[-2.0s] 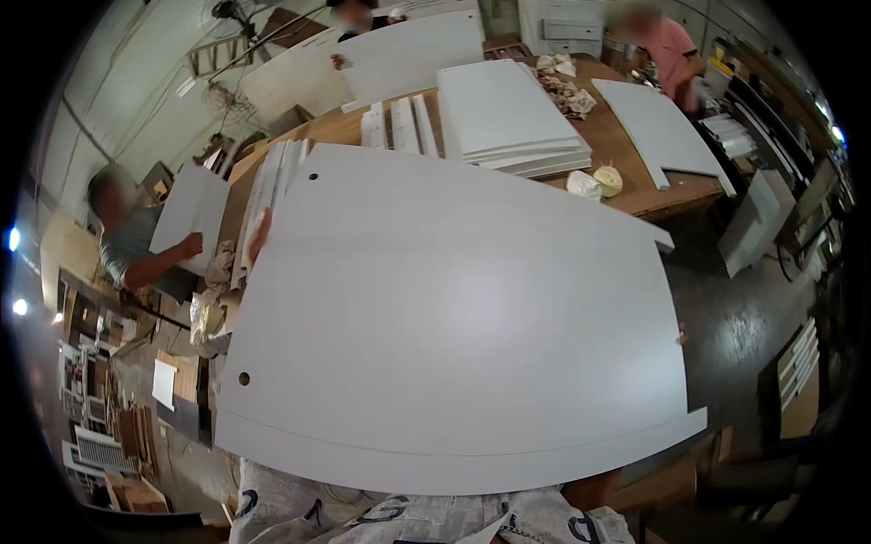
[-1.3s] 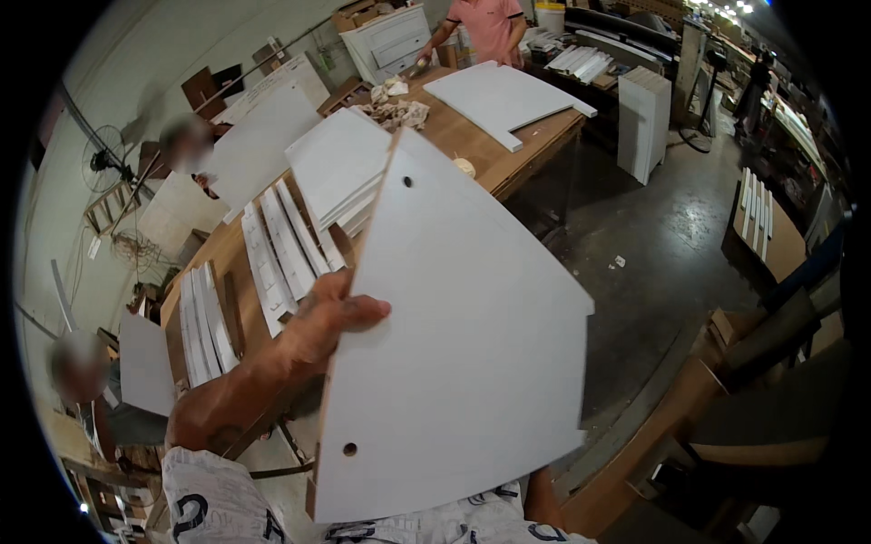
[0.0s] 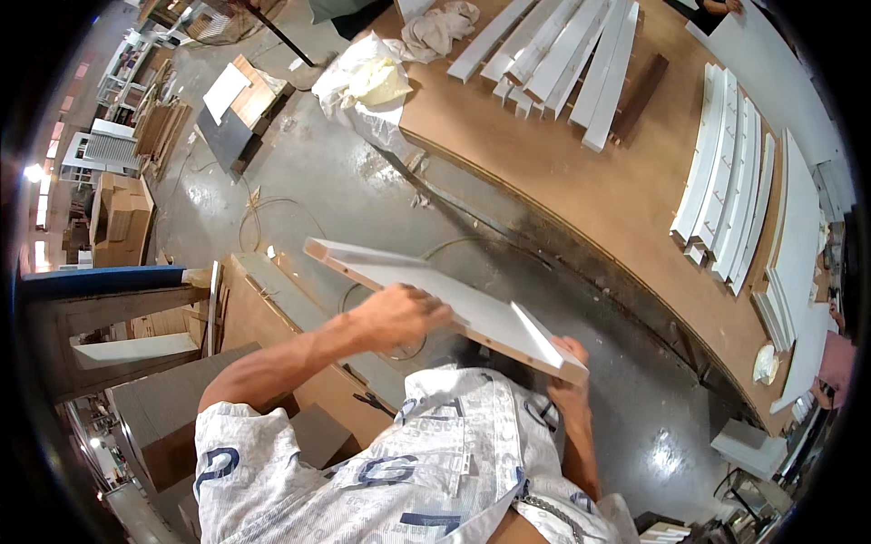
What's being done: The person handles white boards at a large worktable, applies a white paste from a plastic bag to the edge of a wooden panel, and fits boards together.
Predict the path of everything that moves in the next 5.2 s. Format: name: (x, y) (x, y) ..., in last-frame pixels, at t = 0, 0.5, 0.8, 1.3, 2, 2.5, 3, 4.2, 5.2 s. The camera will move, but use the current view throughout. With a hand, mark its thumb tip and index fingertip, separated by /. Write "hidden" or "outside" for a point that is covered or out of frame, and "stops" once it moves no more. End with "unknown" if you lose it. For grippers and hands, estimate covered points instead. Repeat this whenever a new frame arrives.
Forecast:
white notched panel: (456, 306) (368, 225) (366, 205) (372, 179) (393, 172) (398, 168) (398, 168) hidden hidden
white rectangular panel: (799, 231) (799, 231) (799, 231) (799, 231) (799, 231) (799, 231) (799, 231) (799, 231) (805, 251)
left hand: (419, 328)/(442, 309) (336, 220)/(348, 210) (333, 195)/(344, 188) (343, 168)/(354, 162) (366, 178)/(365, 174) (378, 242)/(376, 239) (542, 288)/(537, 284) (755, 235)/(741, 231) (785, 264)/(759, 237)
right hand: (551, 367)/(562, 342) (433, 254)/(449, 241) (414, 228)/(427, 218) (411, 197)/(424, 190) (452, 196)/(462, 207) (475, 328)/(484, 328) (494, 403)/(491, 406) (774, 371)/(770, 372) (787, 321)/(785, 322)

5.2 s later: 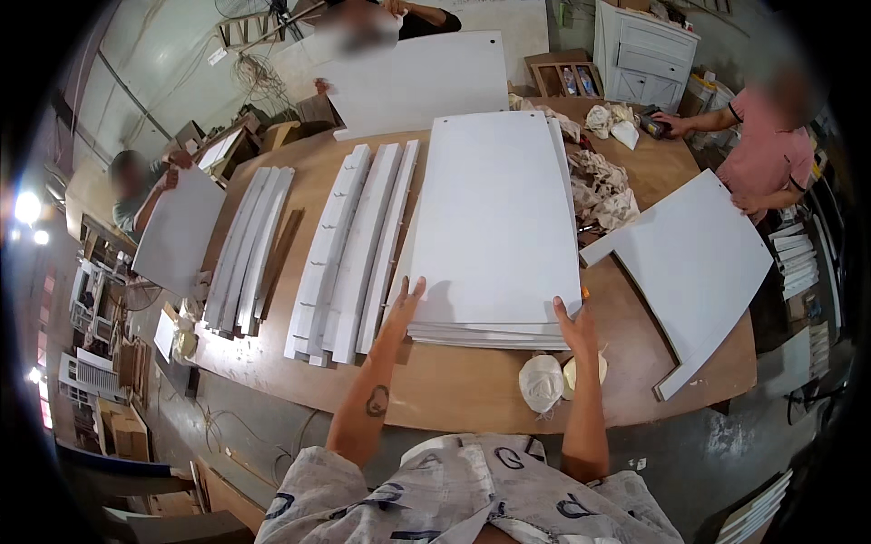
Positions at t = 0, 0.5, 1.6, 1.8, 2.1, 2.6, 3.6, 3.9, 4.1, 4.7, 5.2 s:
white rectangular panel: (497, 211) (499, 238) (506, 368) (512, 371) (514, 350) (375, 341) (249, 358) (270, 386) (319, 382) (387, 360) (372, 347)
left hand: (425, 279)/(406, 279) (410, 311)/(410, 311) (478, 260)/(470, 234) (479, 228)/(469, 211) (479, 233)/(461, 228) (263, 261)/(280, 270) (153, 325)/(163, 310) (187, 335)/(190, 324) (203, 338)/(209, 328) (179, 332)/(180, 325) (181, 315)/(179, 306)
right hand: (557, 302)/(578, 296) (614, 322)/(602, 315) (573, 503)/(570, 486) (575, 517)/(573, 503) (586, 509)/(587, 499) (633, 499)/(643, 468) (595, 430)/(615, 351) (581, 428)/(602, 397) (558, 413)/(564, 398) (584, 401)/(576, 397) (606, 356)/(609, 359)

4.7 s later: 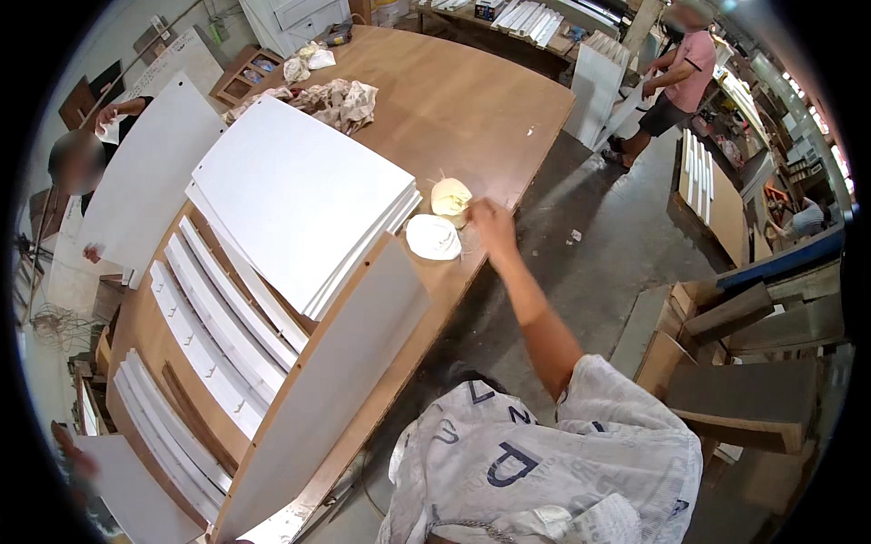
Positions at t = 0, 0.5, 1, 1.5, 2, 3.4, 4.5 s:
white rectangular panel: (333, 374) (315, 382) (322, 362) (321, 376) (349, 393) outside outside
plastic bag of pale yellow paste: (450, 200) (454, 203) (477, 191) (481, 164) (556, 201) outside outside
left hand: outside/(203, 543) (193, 534)/(186, 532) (193, 526)/(186, 522) (189, 531)/(186, 527) outside/(197, 539) outside/(245, 535) outside/(245, 534)
right hand: (474, 205)/(467, 213) (456, 184)/(461, 185) (484, 161)/(488, 134) (494, 155)/(495, 145) (596, 205)/(566, 171) (168, 542)/(164, 519) (168, 538)/(159, 515)

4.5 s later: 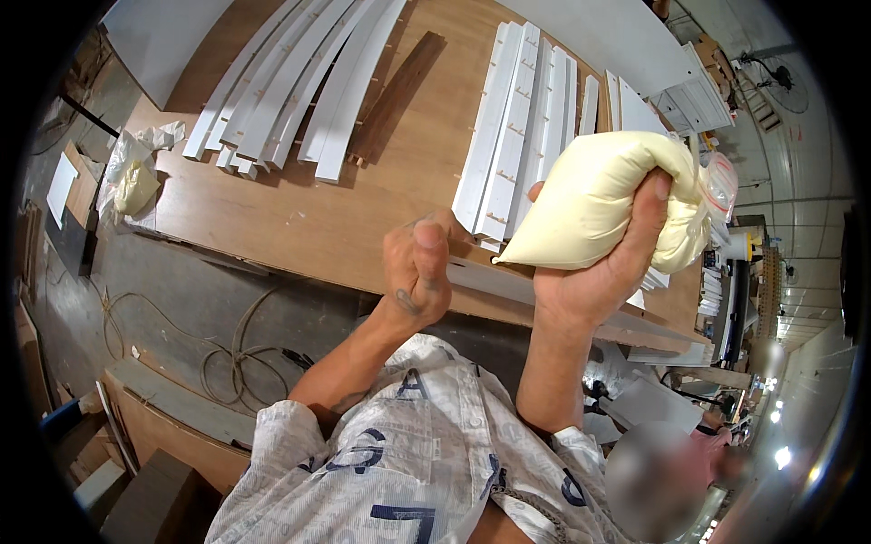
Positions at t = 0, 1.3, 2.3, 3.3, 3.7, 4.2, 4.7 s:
white rectangular panel: (524, 288) (522, 295) (523, 298) (589, 311) (586, 307) stops
plastic bag of pale yellow paste: (610, 201) (604, 222) (595, 221) (690, 274) (690, 265) stops
left hand: (423, 237)/(458, 254) (417, 250)/(456, 265) (415, 256)/(455, 266) (418, 218)/(441, 252) (434, 211)/(441, 249) (421, 212)/(444, 256) (416, 222)/(440, 261)
right hand: (670, 187)/(644, 149) (658, 201)/(640, 163) (638, 197)/(648, 163) (705, 254)/(674, 224) (696, 244)/(685, 219) (688, 239)/(686, 217) (680, 241)/(690, 219)

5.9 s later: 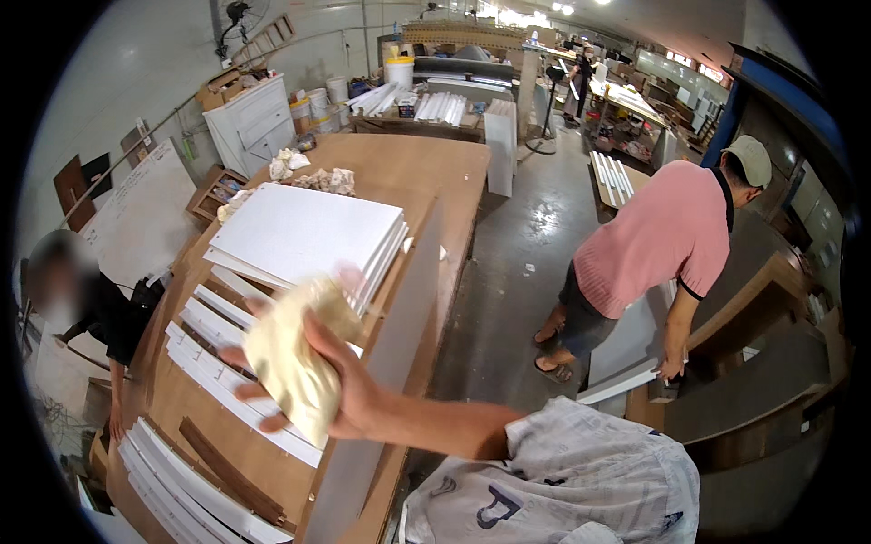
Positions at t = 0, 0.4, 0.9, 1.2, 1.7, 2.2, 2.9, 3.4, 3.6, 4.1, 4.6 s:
white rectangular panel: (381, 354) (366, 423) (367, 399) (370, 401) (372, 407) (369, 407) (367, 410) (384, 372) (388, 377) (390, 382) (389, 387)
plastic bag of pale yellow paste: (299, 354) (306, 343) (316, 334) (320, 334) (323, 337) (325, 332) (327, 333) (366, 243) (372, 249) stops
right hand: (308, 305)/(248, 306) (302, 314)/(266, 315) (294, 322)/(288, 330) (297, 317)/(293, 326) (299, 319)/(295, 329) (305, 321)/(300, 327) (301, 346)/(298, 331) (355, 221)/(339, 231) (357, 226)/(345, 238) (356, 240)/(347, 243) (358, 242)/(350, 243)

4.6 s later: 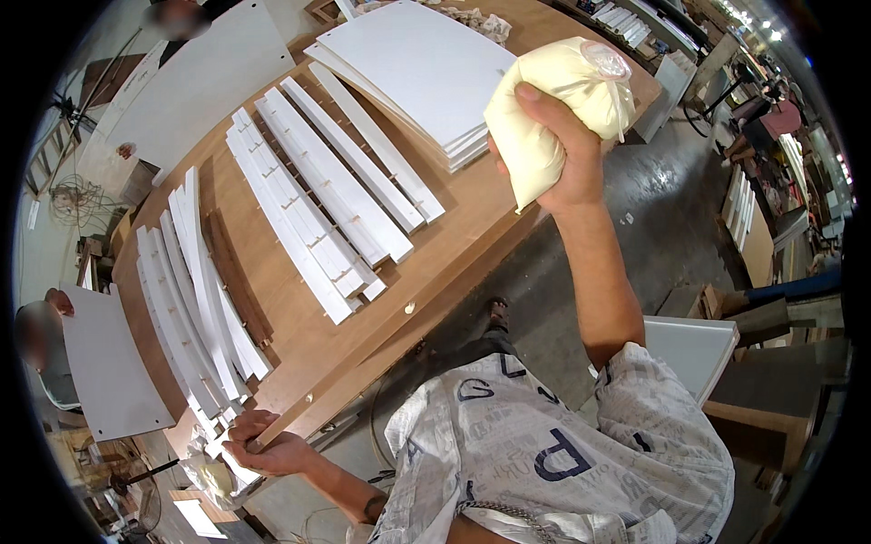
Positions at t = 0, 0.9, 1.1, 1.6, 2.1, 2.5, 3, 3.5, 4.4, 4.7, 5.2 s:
white rectangular panel: (456, 269) (427, 278) (420, 279) (450, 261) (456, 255) (456, 255) (452, 255) (444, 245) (433, 248) stops
plastic bag of pale yellow paste: (551, 112) (568, 88) (599, 50) (584, 58) (591, 61) (592, 64) (600, 54) (614, 36) stops
left hand: (223, 448)/(256, 436) (214, 444)/(244, 434) (212, 447)/(239, 438) (211, 443)/(239, 437) (211, 449)/(237, 436) (210, 451)/(236, 440) (213, 448)/(238, 438) (205, 444)/(218, 428) (208, 449)/(229, 435) (210, 449)/(227, 433) (206, 447)/(224, 429)
right hand: (530, 88)/(515, 85) (544, 75)/(535, 58) (591, 22)/(560, 28) (573, 40)/(554, 44) (581, 41)/(564, 39) (576, 50)/(565, 38) (585, 38)/(573, 26) (611, 18)/(591, 20) (609, 30)/(592, 31) (609, 30)/(594, 30) (605, 30)/(590, 24)

